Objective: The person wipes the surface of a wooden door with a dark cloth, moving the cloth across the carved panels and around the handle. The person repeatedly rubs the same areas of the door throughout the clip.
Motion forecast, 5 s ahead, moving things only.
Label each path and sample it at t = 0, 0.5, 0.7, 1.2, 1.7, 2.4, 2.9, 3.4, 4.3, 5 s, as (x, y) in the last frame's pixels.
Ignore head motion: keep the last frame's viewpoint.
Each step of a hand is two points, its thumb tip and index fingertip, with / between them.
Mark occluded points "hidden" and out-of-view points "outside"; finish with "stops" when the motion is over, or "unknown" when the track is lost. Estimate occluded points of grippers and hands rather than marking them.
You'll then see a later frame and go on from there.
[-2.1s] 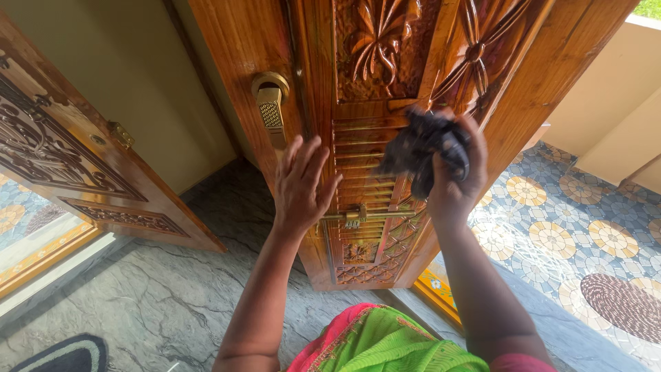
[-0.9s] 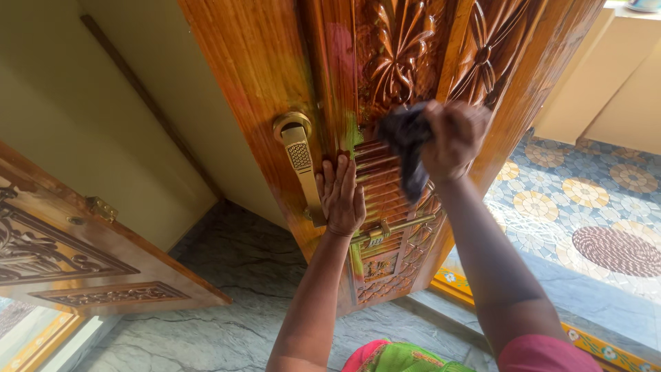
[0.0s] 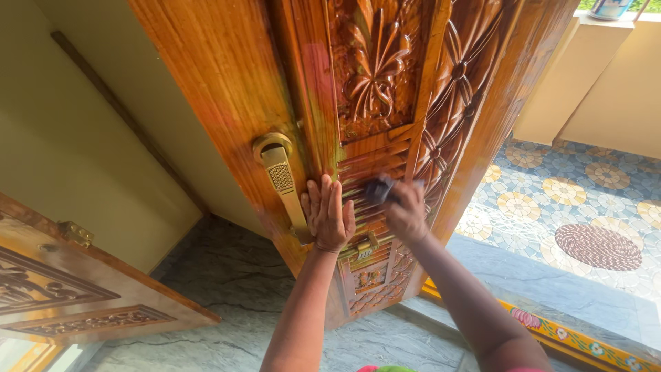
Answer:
dark cloth: (382, 191) (420, 171) (422, 205) (509, 42) (439, 203) (528, 69) (451, 213) (477, 75) (382, 172) (356, 232)
left hand: (348, 202)/(334, 182) (357, 194)/(337, 176) (356, 193)/(336, 175) (360, 194)/(343, 179) (359, 199)/(342, 186) (362, 200)/(347, 185) (359, 201)/(343, 186) (357, 205)/(340, 191) (366, 244)/(353, 223) (350, 261)/(345, 255)
right hand: (385, 200)/(380, 208) (407, 186)/(392, 184) (413, 228)/(397, 223) (483, 54)/(477, 28) (424, 219)/(412, 214) (510, 67)/(510, 61) (444, 217)/(436, 214) (463, 75)/(456, 62) (374, 182)/(362, 180) (353, 253)/(340, 247)

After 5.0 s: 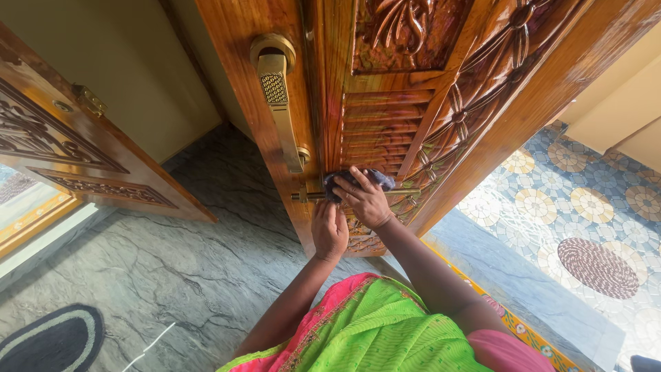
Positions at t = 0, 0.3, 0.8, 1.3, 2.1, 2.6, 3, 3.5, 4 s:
dark cloth: (357, 182) (354, 127) (338, 146) (346, 188) (364, 82) (357, 195) (387, 137) (377, 146) (354, 127)
left hand: (341, 207)/(338, 200) (339, 204)/(336, 190) (328, 205)/(325, 190) (336, 218)/(336, 210) (379, 102)/(362, 63) (369, 209)/(368, 189) (394, 132)/(387, 110) (391, 161)/(395, 143) (365, 135)/(366, 120)
right hand: (347, 201)/(336, 191) (356, 134)/(343, 130) (318, 164)/(306, 154) (341, 207)/(330, 194) (414, 133)/(437, 108) (406, 147)/(430, 123) stops

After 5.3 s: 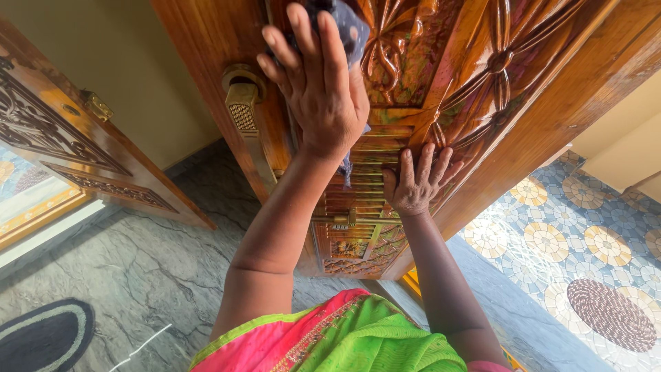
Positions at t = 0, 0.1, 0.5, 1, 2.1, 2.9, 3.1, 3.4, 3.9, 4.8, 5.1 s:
dark cloth: (336, 36) (337, 49) (352, 189) (330, 107) (341, 107) (356, 189) (357, 201) (361, 203) (424, 139) (371, 199) (438, 98)
left hand: (353, 70)/(324, 35) (367, 69)/(334, 32) (367, 205)/(374, 189) (331, 122)/(318, 95) (356, 129)/(360, 105) (376, 206)/(381, 191) (370, 224)/(378, 205) (367, 215)/(371, 207) (347, 183)/(336, 152) (333, 165)/(327, 143) (331, 169)/(327, 146)
right hand: (387, 169)/(406, 150) (386, 171)/(406, 150) (386, 172)/(406, 153) (383, 173)/(402, 154) (386, 172)/(403, 151) (396, 166)/(401, 151) (398, 167)/(402, 149) (379, 222)/(390, 201) (432, 148)/(443, 134) (375, 211)/(363, 204) (428, 111)/(428, 104)

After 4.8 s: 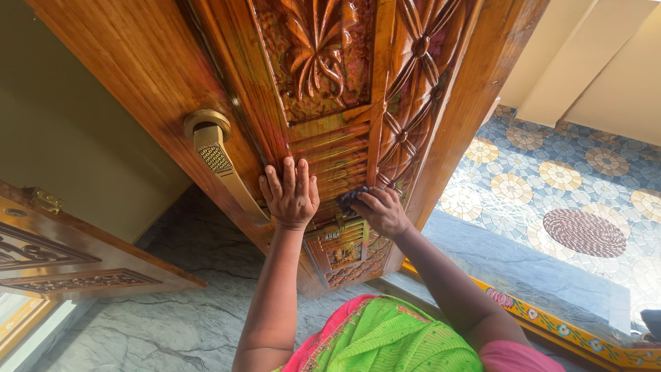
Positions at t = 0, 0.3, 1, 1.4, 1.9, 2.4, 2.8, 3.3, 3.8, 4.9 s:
dark cloth: (356, 199) (393, 90) (384, 195) (432, 58) (413, 166) (439, 138) (483, 88) (423, 197) (422, 62) (298, 78)
left hand: (313, 178)/(302, 159) (312, 182)/(302, 162) (318, 196)/(309, 182) (319, 198)/(310, 184) (319, 202)/(309, 187) (319, 199)/(310, 186) (320, 198)/(309, 183) (320, 197)/(311, 182) (318, 201)/(310, 186) (309, 242)/(299, 221)
right hand: (363, 209)/(350, 206) (387, 104)/(387, 98) (385, 204)/(377, 208) (435, 82)/(425, 68) (395, 179)/(401, 171) (425, 141)/(435, 133) (456, 93)/(474, 76) (403, 210)/(413, 191) (381, 111)/(406, 81) (294, 122)/(282, 93)

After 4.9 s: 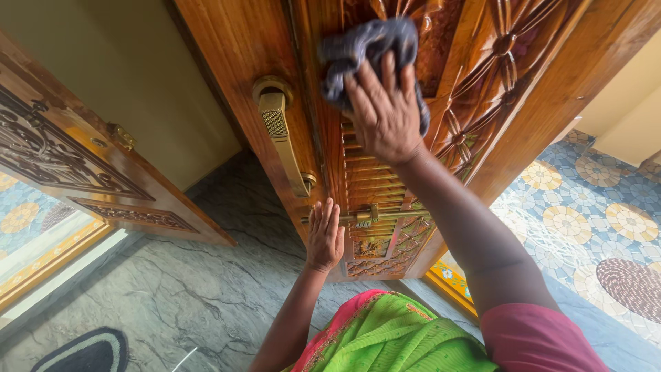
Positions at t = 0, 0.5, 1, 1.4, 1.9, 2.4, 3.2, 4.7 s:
dark cloth: (370, 60) (346, 197) (359, 76) (340, 186) (354, 201) (359, 188) (353, 204) (397, 139)
left hand: (341, 227)/(335, 205) (333, 236)/(326, 217) (337, 232)/(332, 214) (344, 231)/(338, 212) (359, 221)/(340, 202) (370, 179)/(369, 160) (366, 213)/(346, 194) (406, 154)/(403, 125)
right hand: (355, 104)/(350, 72) (349, 216)/(329, 205) (365, 102)/(344, 90) (347, 200)/(335, 190) (362, 230)/(353, 213) (410, 183)/(428, 163) (412, 183)/(431, 165) (423, 181)/(429, 166)

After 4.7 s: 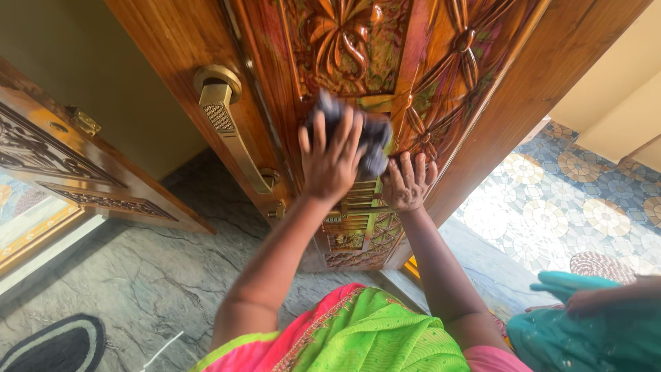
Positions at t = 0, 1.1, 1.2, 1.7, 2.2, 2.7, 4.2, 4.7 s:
dark cloth: (353, 132) (382, 173) (405, 145) (445, 158) (404, 207) (373, 228) (305, 142) (302, 180)
left hand: (364, 148)/(358, 118) (386, 179)/(390, 157) (405, 146)/(404, 115) (444, 166)/(452, 136) (403, 213)/(415, 194) (375, 232)/(378, 198) (308, 164)/(304, 153) (264, 209)/(268, 197)
right hand: (387, 175)/(391, 160) (410, 172)/(418, 157) (412, 174)/(421, 157) (432, 191)/(454, 173) (415, 219)/(428, 197) (389, 218)/(394, 199) (323, 154)/(319, 137) (302, 196)/(296, 188)

